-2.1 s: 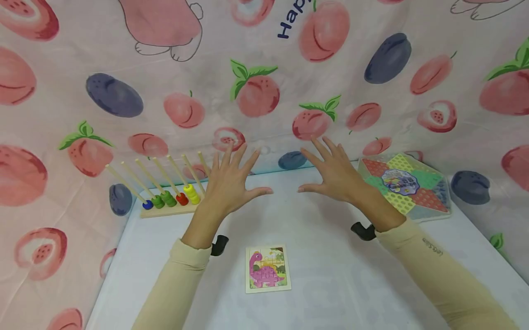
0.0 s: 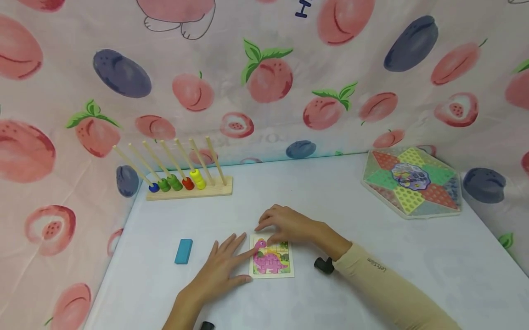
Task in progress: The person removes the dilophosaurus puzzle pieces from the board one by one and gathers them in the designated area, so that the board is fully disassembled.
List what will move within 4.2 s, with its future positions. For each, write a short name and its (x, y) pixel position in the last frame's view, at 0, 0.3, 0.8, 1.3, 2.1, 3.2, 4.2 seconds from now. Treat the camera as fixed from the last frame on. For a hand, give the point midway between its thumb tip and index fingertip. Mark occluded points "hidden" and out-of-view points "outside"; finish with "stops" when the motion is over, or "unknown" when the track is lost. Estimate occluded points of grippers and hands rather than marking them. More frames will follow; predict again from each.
wooden dinosaur puzzle board: (272, 257) (272, 256) (272, 247) (274, 230) (276, 225) stops
pink dinosaur head puzzle piece: (260, 244) (260, 244) (260, 244) (260, 244) (260, 244) (265, 212) (286, 193)
left hand: (257, 263) (259, 265) (260, 256) (263, 239) (263, 234) unknown
right hand: (262, 237) (263, 239) (263, 232) (264, 221) (265, 213) (264, 213) (284, 190)

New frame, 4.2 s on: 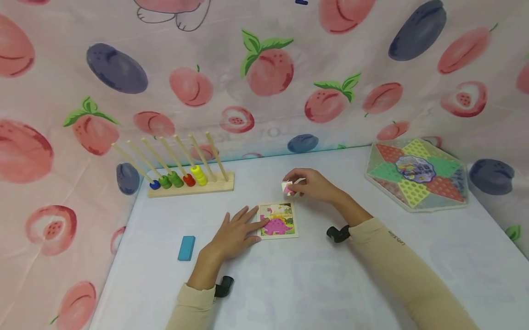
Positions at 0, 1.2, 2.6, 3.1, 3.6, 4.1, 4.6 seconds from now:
pink dinosaur head puzzle piece: (288, 189) (308, 196) hidden hidden (309, 196) stops
right hand: (286, 185) (307, 196) (294, 194) (274, 207) (272, 212) stops

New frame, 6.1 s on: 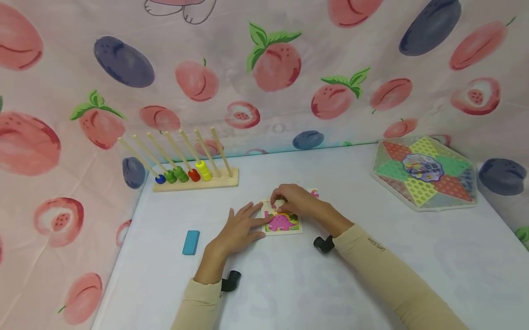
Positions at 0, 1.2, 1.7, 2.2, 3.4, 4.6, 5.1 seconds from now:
cream puzzle piece with pink tab: (279, 203) (332, 182) (331, 189) stops
right hand: (275, 209) (327, 186) (330, 190) (330, 190) (330, 185) (289, 212) (289, 212)

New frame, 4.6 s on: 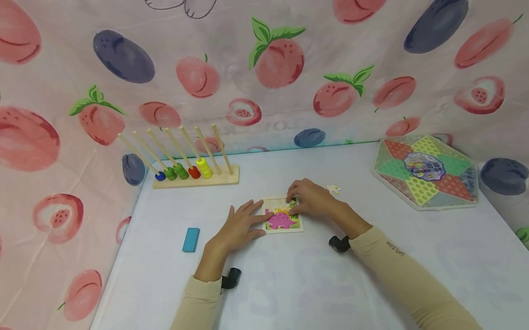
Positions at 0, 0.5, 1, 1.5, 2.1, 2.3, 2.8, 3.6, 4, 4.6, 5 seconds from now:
green and brown corner puzzle piece: (292, 204) (292, 203) (293, 203) (292, 203) (297, 194) (310, 185) (350, 176) (352, 184) stops
right hand: (289, 210) (289, 210) (290, 209) (289, 209) (294, 198) (305, 188) (345, 178) (349, 186) stops

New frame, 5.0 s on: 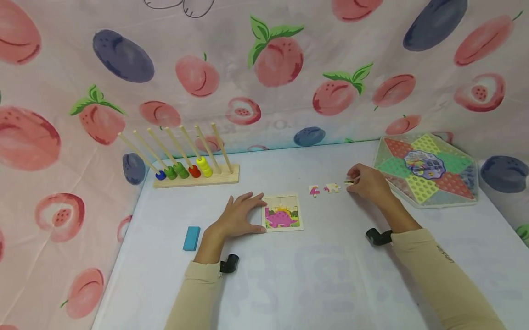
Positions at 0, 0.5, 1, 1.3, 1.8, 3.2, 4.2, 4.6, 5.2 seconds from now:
pink dinosaur neck puzzle piece: (271, 213) (271, 213) (271, 213) (271, 213) (271, 213) (272, 212) (295, 195) (311, 198) (314, 205)
right hand: (349, 182) (333, 181) (290, 197) (276, 207) (274, 212) (276, 216) (297, 196) (316, 199) (317, 205)

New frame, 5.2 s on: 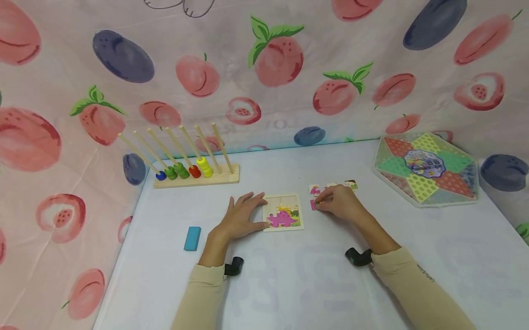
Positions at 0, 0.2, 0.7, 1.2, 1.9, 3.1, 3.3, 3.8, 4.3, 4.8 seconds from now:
right hand: (317, 204) (318, 205) (318, 207) (317, 204) (296, 199) (284, 213) (284, 213) (283, 214) (284, 215) (288, 210)

